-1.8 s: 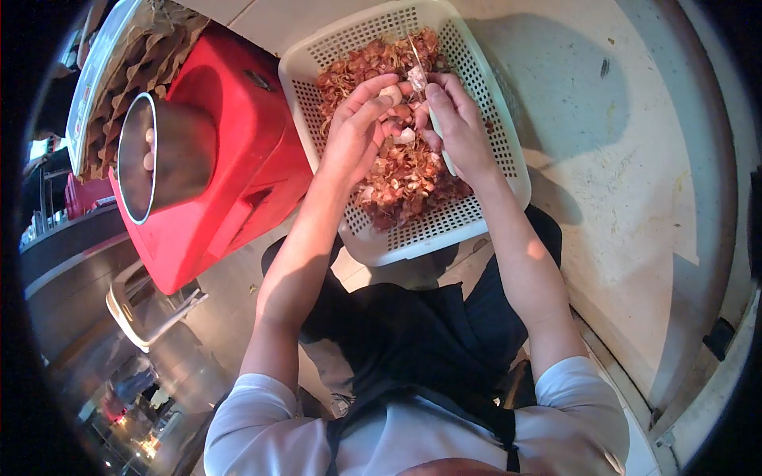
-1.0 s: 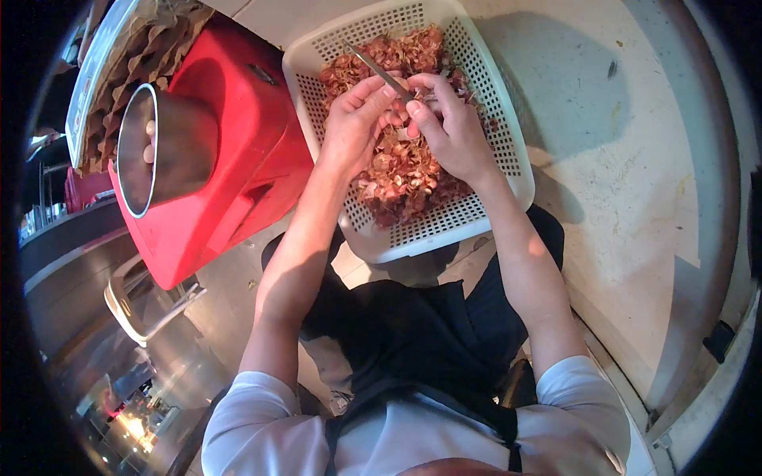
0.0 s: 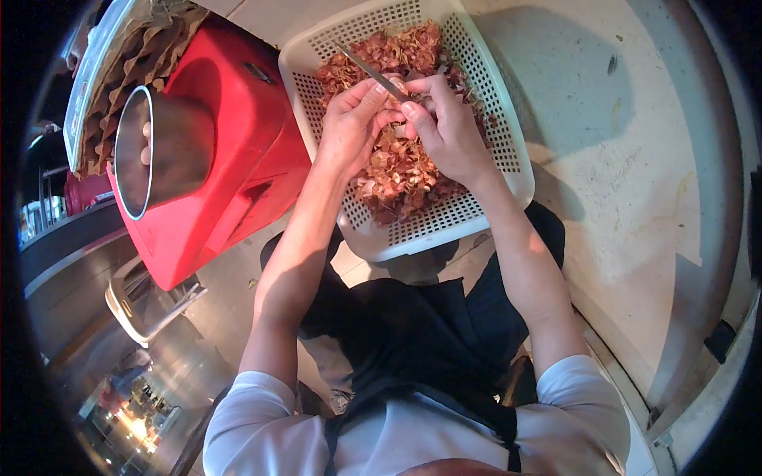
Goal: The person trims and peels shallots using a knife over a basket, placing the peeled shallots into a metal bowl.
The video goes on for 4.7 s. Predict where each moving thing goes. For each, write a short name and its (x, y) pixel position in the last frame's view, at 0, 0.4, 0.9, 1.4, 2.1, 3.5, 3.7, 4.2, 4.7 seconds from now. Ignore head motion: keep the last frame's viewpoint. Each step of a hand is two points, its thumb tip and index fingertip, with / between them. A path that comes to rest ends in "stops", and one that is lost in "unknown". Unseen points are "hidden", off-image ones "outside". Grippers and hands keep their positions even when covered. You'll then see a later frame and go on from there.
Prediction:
small paring knife: (393, 89) (406, 74) (392, 94) (400, 86) (394, 94) (408, 78) (412, 78) (404, 88) (415, 76)
left hand: (379, 84)/(399, 82) (381, 87)/(400, 79) (380, 88)/(399, 81) (381, 90)/(400, 87) (377, 92)/(395, 89) (388, 93)/(406, 83) stops
right hand: (408, 104)/(411, 93) (419, 93)/(421, 89) (408, 109)/(413, 93) (410, 104)/(415, 91) (410, 107)/(414, 99) (422, 95)/(424, 89) (423, 95)/(425, 89) (415, 102)/(416, 89) (431, 91)/(430, 83)

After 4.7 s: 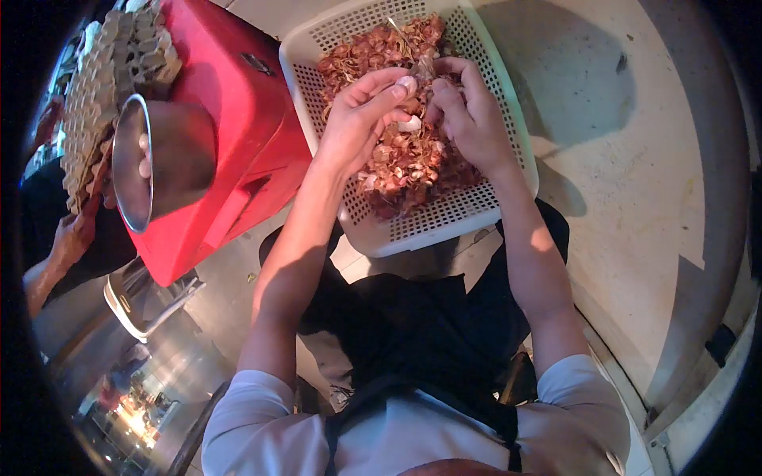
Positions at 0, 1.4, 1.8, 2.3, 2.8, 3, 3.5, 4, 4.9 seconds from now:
small paring knife: (420, 69) (412, 79) (416, 73) (411, 79) (410, 77) (418, 74) (403, 84) (407, 78) (404, 85)
right hand: (436, 84)/(435, 76) (423, 94)/(421, 82) (427, 91)/(426, 77) (421, 97)/(418, 81) (421, 93)/(421, 80) (428, 88)/(428, 77) (415, 98)/(411, 80) (421, 92)/(417, 76) (417, 99)/(415, 82)

